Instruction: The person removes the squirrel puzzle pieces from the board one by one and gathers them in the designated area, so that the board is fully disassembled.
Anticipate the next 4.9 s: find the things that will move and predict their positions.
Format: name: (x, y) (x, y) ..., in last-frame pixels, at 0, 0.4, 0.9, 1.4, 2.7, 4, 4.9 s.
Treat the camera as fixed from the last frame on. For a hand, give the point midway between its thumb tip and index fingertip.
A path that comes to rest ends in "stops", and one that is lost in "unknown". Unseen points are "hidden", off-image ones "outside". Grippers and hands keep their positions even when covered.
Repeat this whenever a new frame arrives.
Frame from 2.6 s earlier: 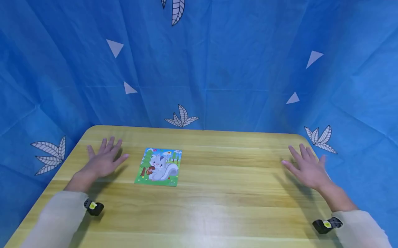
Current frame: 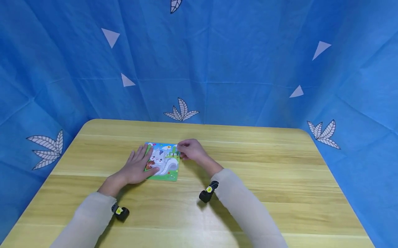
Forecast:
puzzle piece with sky and small green trees: (175, 150) (175, 150) (175, 149) (174, 149) (173, 149) (211, 145) (237, 151)
right hand: (179, 147) (178, 148) (177, 149) (177, 149) (178, 145) (216, 140) (241, 146)

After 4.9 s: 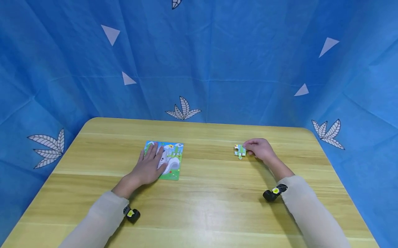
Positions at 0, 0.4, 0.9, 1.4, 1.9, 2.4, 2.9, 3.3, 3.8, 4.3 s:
right hand: (244, 145) (247, 146) (247, 147) (246, 145) (230, 139) (199, 141) (181, 145) (175, 147) (172, 149) (172, 150)

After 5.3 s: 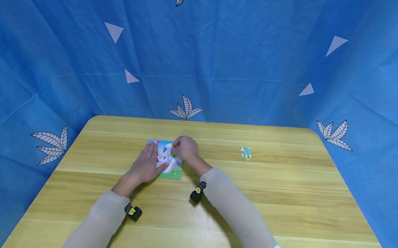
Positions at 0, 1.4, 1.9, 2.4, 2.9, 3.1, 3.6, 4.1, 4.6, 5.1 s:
puzzle piece with blue sky and squirrel ear: (167, 146) (168, 143) (180, 140) (199, 140) (220, 142) (227, 143) (231, 149) stops
right hand: (175, 149) (177, 142) (189, 140) (207, 140) (229, 141) (237, 143) (240, 148) (239, 150) (239, 148) (222, 144)

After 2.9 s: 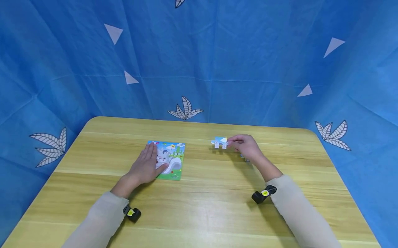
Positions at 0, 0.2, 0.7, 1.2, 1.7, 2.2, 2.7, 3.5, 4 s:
puzzle piece with blue sky and squirrel ear: (220, 143) (227, 144) (230, 149) stops
right hand: (228, 142) (236, 144) (239, 148) (238, 150) (238, 148) (222, 145) (195, 148) (168, 148) (166, 149)

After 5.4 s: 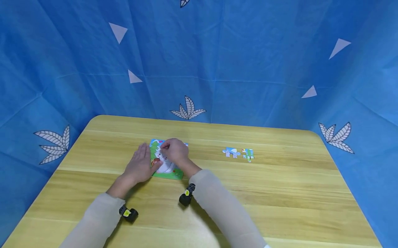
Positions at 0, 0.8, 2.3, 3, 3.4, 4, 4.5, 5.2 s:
puzzle piece with large green treetop: (156, 145) (156, 145) (156, 145) (156, 145) (156, 144) (168, 143) (186, 141) (210, 145)
right hand: (163, 149) (163, 150) (164, 144) (164, 141) (165, 141) (174, 139) (192, 137) (215, 141)

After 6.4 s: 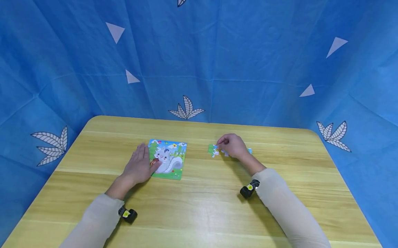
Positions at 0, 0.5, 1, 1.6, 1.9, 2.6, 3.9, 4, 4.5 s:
right hand: (219, 145) (209, 145) (193, 149) (179, 155) stops

